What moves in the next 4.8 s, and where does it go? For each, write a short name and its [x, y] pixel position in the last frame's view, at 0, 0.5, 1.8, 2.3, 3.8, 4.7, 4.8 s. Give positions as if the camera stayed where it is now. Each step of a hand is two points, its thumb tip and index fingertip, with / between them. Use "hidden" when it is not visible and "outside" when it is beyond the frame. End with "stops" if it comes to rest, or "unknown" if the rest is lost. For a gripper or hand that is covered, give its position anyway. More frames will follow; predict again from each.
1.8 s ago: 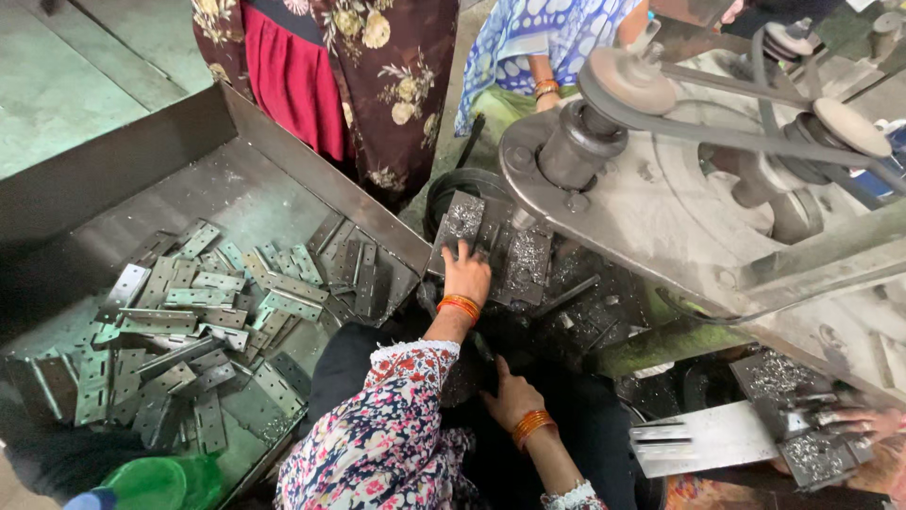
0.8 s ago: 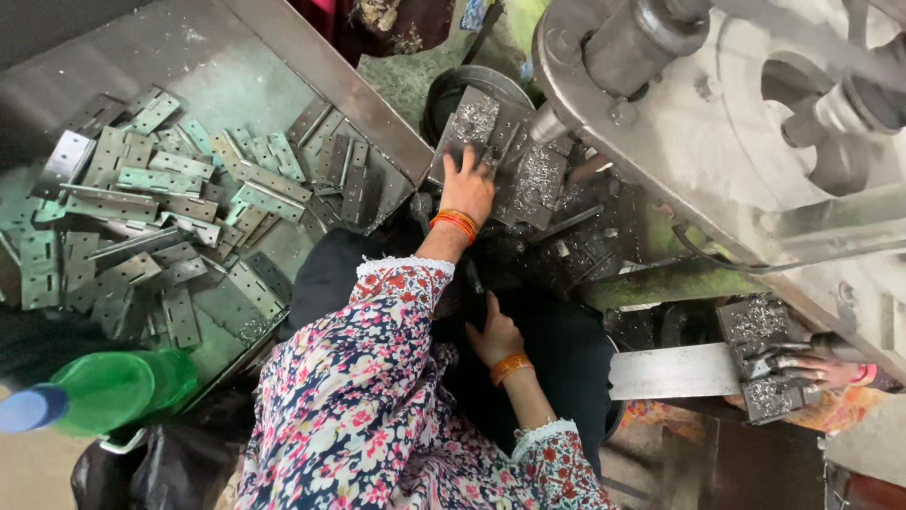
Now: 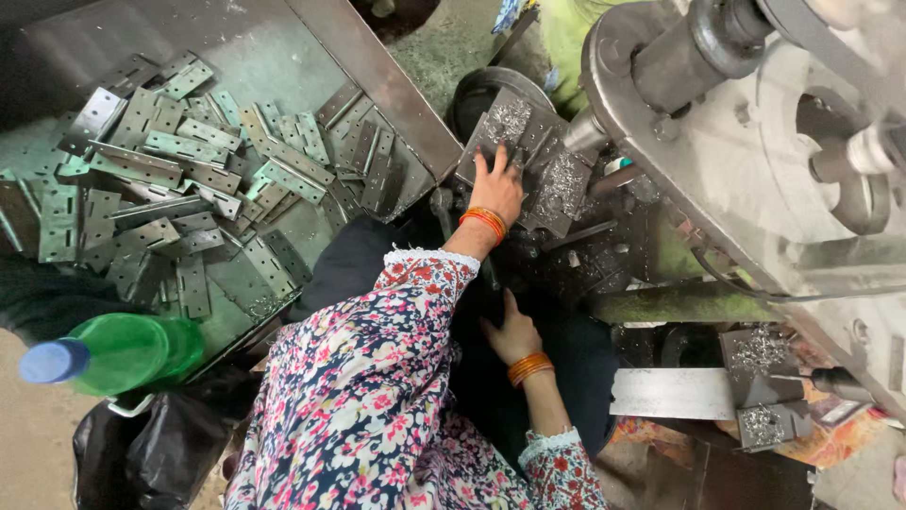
steel hinge: hidden hidden hidden [260, 239] [515, 190] [516, 176] [518, 174]
machine lever with black wrapped handle: [491, 302] [484, 310] [494, 316] [494, 318] [500, 311] [507, 316] [498, 324]
left hand: [517, 192]/[511, 178] [523, 184]/[517, 169] [299, 268]/[273, 237] [299, 264]/[251, 236] [512, 242]/[525, 219] [493, 220]/[490, 213] [493, 220]/[490, 214]
right hand: [483, 322]/[510, 288] [475, 328]/[498, 298] [489, 325]/[496, 285] [488, 326]/[494, 286] [486, 329]/[501, 288] [498, 329]/[519, 305] [491, 344]/[515, 314]

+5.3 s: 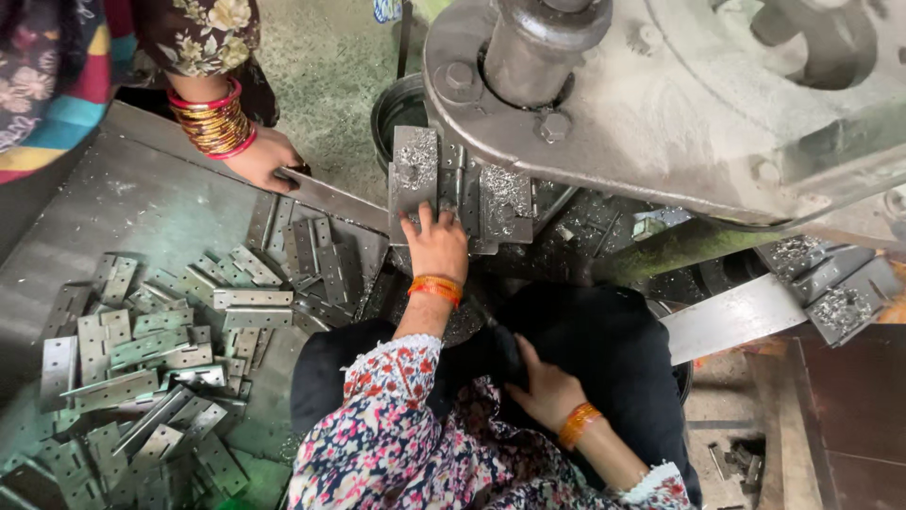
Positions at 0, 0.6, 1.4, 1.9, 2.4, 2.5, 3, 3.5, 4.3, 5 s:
steel hinge: [459, 184] [464, 189] [456, 174] [459, 173] [459, 166] [461, 166] [454, 163] [457, 208] [482, 226] [467, 221]
machine lever with black wrapped handle: [507, 354] [507, 365] [506, 340] [501, 355] [505, 339] [501, 352] [503, 345] [510, 332] [529, 337] hidden
left hand: [454, 234]/[451, 223] [455, 231]/[451, 219] [451, 212]/[446, 197] [453, 220]/[448, 202] [455, 203]/[450, 187] [457, 201]/[451, 184] [448, 200]/[445, 179] [460, 256]/[450, 244] [471, 237]/[471, 218] [437, 214]/[433, 191]
right hand: [508, 388]/[523, 332] [510, 393]/[524, 344] [511, 369]/[524, 320] [507, 384]/[518, 340] [512, 370]/[525, 325] [504, 383]/[516, 334] [506, 372]/[521, 326] [511, 351]/[524, 308] [528, 301]/[539, 257] [490, 254]/[477, 232]

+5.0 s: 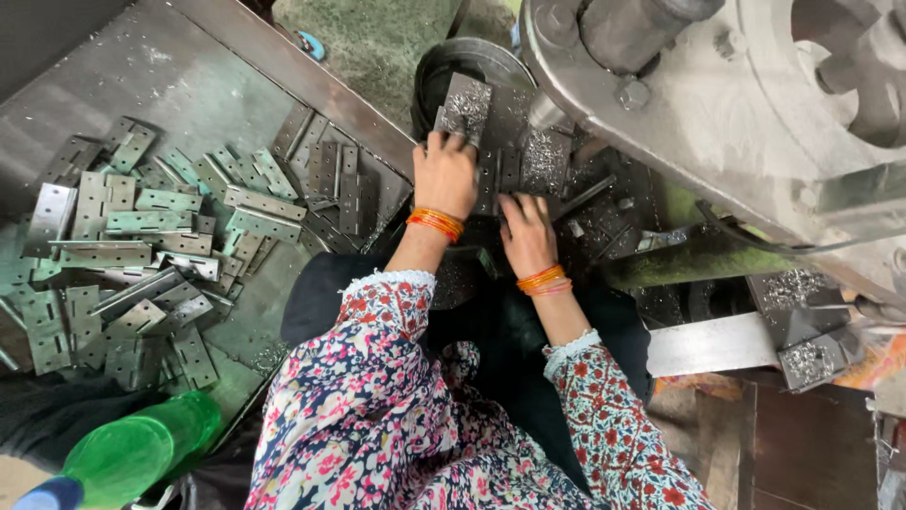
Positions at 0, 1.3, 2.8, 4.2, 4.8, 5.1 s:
steel hinge: [495, 181] [500, 141] [506, 117] [327, 167] [323, 175] [323, 175]
steel hinge: hidden hidden hidden hidden [436, 129] [465, 171]
left hand: [468, 167]/[471, 144] [494, 172]/[490, 166] [492, 164]/[487, 154] [352, 219]/[325, 192] [423, 180]/[438, 142] [477, 228]/[497, 209]
right hand: [508, 220]/[504, 194] [512, 351]/[537, 322] [502, 345]/[525, 311] [511, 324]/[511, 291] [503, 326]/[507, 290] [502, 332]/[509, 295]

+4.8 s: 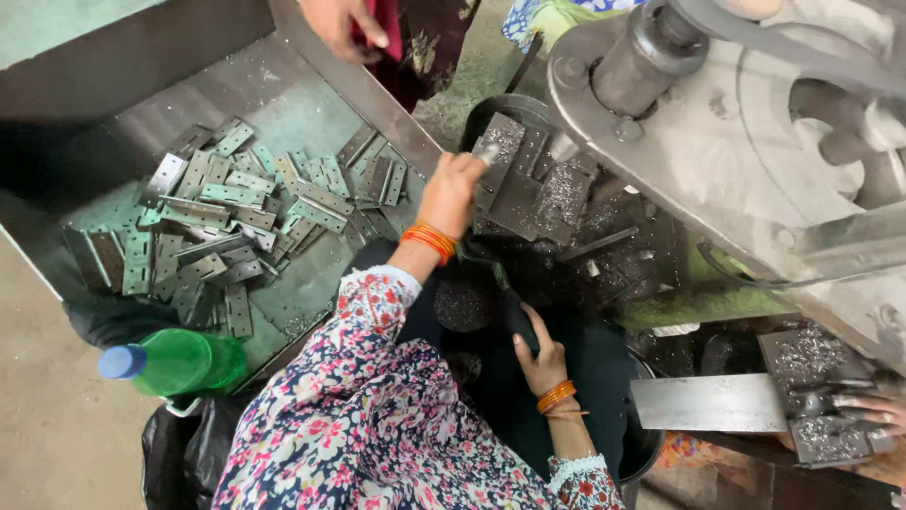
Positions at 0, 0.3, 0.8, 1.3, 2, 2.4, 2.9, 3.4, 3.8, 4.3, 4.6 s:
steel hinge: [486, 152] [505, 195] [513, 198] [517, 185] [520, 193] [525, 186] [524, 182] [530, 179] stops
machine lever with black wrapped handle: [520, 322] [521, 330] [522, 329] [518, 319] [526, 305] [526, 308] [500, 347] [518, 329] [513, 338] [522, 324] [502, 349]
left hand: [467, 192]/[485, 162] [507, 246]/[528, 232] [500, 229]/[501, 204] [497, 215]/[499, 205] [505, 226]/[505, 213] [512, 213]/[510, 210] [516, 211]/[511, 198] [511, 209]/[509, 203] [518, 203]/[515, 196] stops
right hand: [517, 336]/[525, 305] [515, 342]/[527, 308] [517, 344]/[530, 308] [512, 344]/[526, 307] [523, 314]/[540, 288] [521, 319]/[543, 291] [493, 366]/[523, 344] [511, 348]/[538, 330] [504, 356]/[528, 337] [517, 338]/[541, 322] [497, 367]/[526, 343]

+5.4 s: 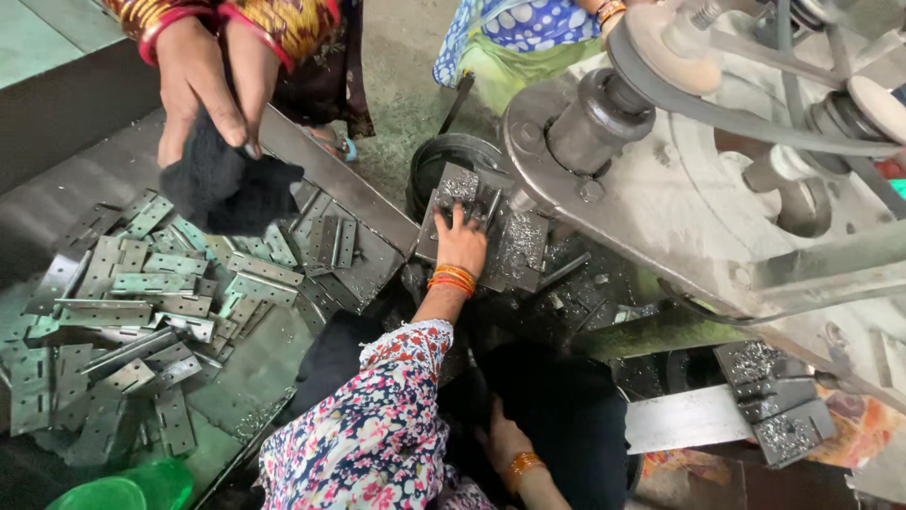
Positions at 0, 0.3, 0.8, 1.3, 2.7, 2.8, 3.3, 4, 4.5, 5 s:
steel hinge: [490, 213] [491, 204] [493, 201] [492, 193] [512, 268] [522, 261] [479, 252] [473, 241] [474, 233] [478, 229]
machine lever with black wrapped handle: [480, 401] [484, 387] [476, 397] [481, 381] hidden hidden hidden [467, 366] [472, 358] [470, 374]
left hand: [477, 239]/[474, 235] [479, 241]/[476, 229] [482, 236]/[479, 220] [477, 226]/[476, 212] [481, 259]/[483, 250] [490, 255]/[497, 246] [461, 265]/[463, 250] [460, 263]/[459, 256] [463, 258]/[458, 252] [461, 252]/[460, 242]
right hand: [477, 421]/[500, 386] [481, 413]/[504, 378] [473, 418]/[494, 383] [478, 406]/[502, 372] [526, 313]/[551, 281] [532, 292]/[553, 273] [491, 301]/[485, 269] [463, 398]/[483, 348] [468, 386]/[487, 342] [461, 399]/[485, 349]

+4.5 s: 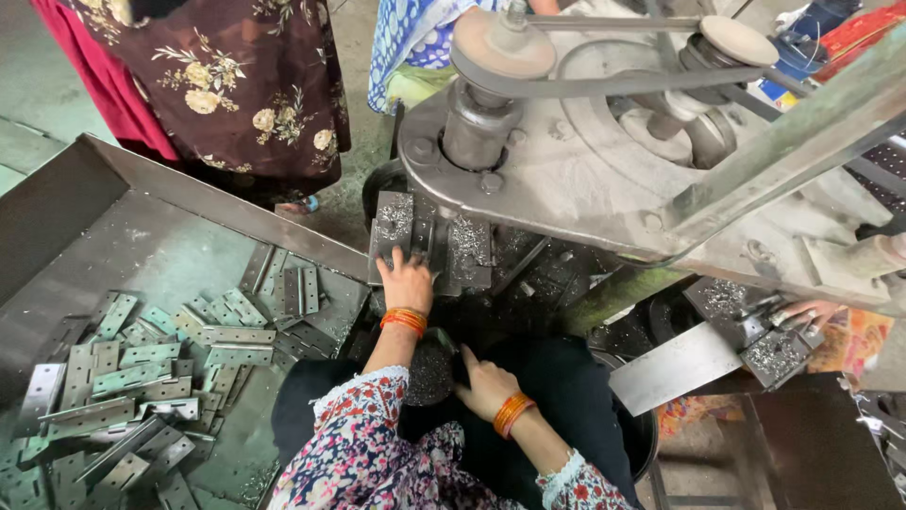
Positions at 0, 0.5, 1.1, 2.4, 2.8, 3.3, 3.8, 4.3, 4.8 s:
steel hinge: [429, 248] [432, 244] [432, 244] [432, 236] [434, 239] [435, 236] stops
machine lever with black wrapped handle: [457, 364] [460, 380] [461, 382] [460, 363] [460, 362] [462, 367] [469, 384] [467, 368] [465, 366]
left hand: [425, 273]/[420, 269] [421, 269]/[419, 259] [424, 268]/[421, 258] [431, 279]/[426, 266] [435, 279]/[431, 267] [441, 274]/[432, 266] [437, 278]/[434, 260] [436, 271]/[434, 252] [438, 264]/[436, 245]
right hand: [459, 392]/[468, 345] [457, 406]/[469, 353] [460, 410]/[472, 357] [459, 386]/[472, 338] [457, 384]/[471, 337] [461, 388]/[475, 343] [470, 414]/[479, 361] [469, 393]/[480, 343] [465, 391]/[478, 341]

